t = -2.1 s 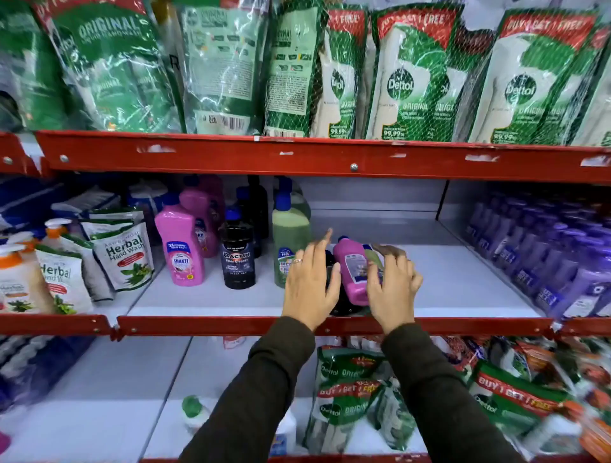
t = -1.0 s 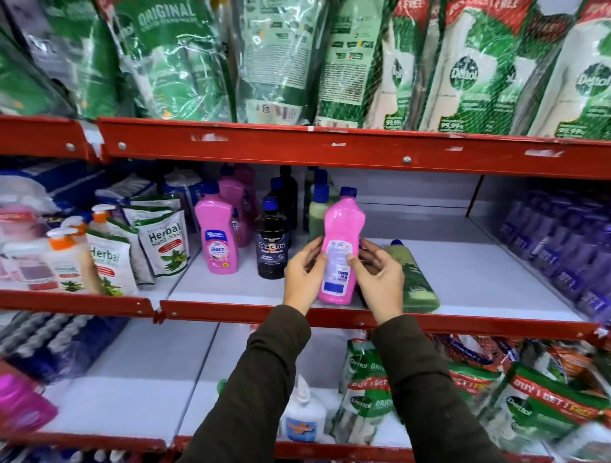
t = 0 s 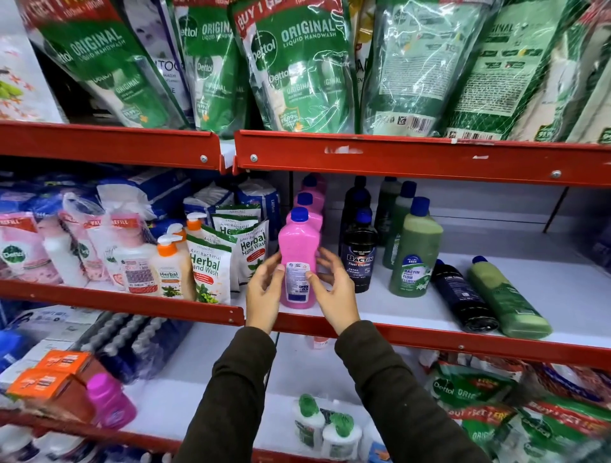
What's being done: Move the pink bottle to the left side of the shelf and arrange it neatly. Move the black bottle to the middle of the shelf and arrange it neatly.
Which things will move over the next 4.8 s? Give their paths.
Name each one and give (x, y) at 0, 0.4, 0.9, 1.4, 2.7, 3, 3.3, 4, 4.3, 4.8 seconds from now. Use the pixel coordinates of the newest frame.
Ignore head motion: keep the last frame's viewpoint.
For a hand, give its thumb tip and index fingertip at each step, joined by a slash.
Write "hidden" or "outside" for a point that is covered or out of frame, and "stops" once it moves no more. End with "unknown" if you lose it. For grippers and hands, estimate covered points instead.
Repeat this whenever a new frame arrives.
black bottle with blue cap: (463, 297) (463, 297) (463, 297) (463, 297) (467, 286) (481, 283) (450, 276) (361, 274) stops
left hand: (281, 266)/(282, 252) (277, 262)/(282, 254) (268, 261)/(276, 256) (272, 262)/(278, 256) (468, 297)/(448, 284) (474, 301)/(458, 275) (439, 296)/(430, 264) (349, 289)/(343, 266) (341, 280)/(342, 264) (339, 274)/(343, 261)
right hand: (307, 274)/(317, 251) (305, 274)/(312, 257) (301, 286)/(309, 269) (315, 282)/(322, 259) (489, 287)/(485, 289) (498, 291)/(502, 276) (467, 287)/(471, 267) (374, 288)/(381, 269) (377, 286)/(377, 276) (371, 296)/(375, 273)

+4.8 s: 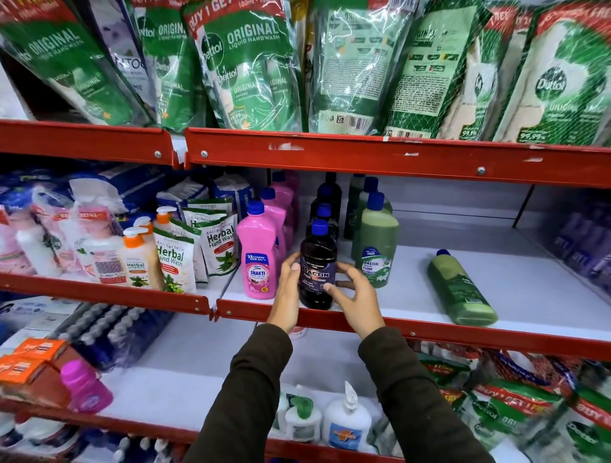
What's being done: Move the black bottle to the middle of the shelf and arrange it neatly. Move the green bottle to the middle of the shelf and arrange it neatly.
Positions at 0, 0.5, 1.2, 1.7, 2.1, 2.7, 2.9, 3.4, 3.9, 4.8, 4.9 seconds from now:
green bottle with blue cap: (460, 288) (460, 288) (456, 289) (457, 265) (390, 262) (386, 260) (386, 259) (382, 263) (386, 266) stops
left hand: (297, 265)/(303, 254) (302, 271)/(291, 254) (440, 282)/(432, 285) (437, 274)/(432, 256) (369, 280)/(363, 256) (371, 279)/(363, 255) (375, 280)/(367, 254) (364, 269)/(365, 262) (360, 267)/(366, 254) (295, 264)/(292, 249) (292, 258)/(302, 245)
right hand: (328, 286)/(333, 265) (356, 283)/(355, 260) (469, 282)/(469, 286) (463, 282)/(482, 258) (391, 285)/(413, 252) (390, 290)/(397, 261) (384, 294)/(403, 270) (402, 283)/(400, 265) (424, 273)/(411, 255) (338, 277)/(343, 259) (338, 270)/(339, 254)

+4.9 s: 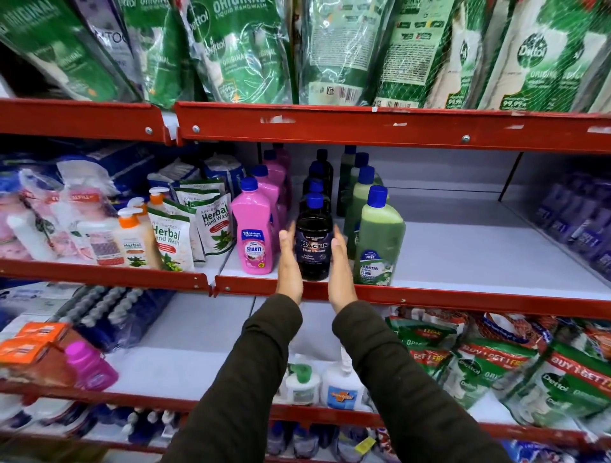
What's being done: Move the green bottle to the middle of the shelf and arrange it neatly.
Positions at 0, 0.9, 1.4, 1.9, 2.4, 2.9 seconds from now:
left hand: (286, 231)/(295, 219) (246, 243)/(233, 222) (222, 232)/(244, 222) (220, 238)/(235, 224) (280, 258)/(289, 240) (293, 258)/(289, 239)
right hand: (330, 241)/(331, 227) (286, 257)/(280, 241) (271, 240)/(265, 227) (259, 246)/(261, 231) (334, 262)/(340, 246) (336, 262)/(340, 246)

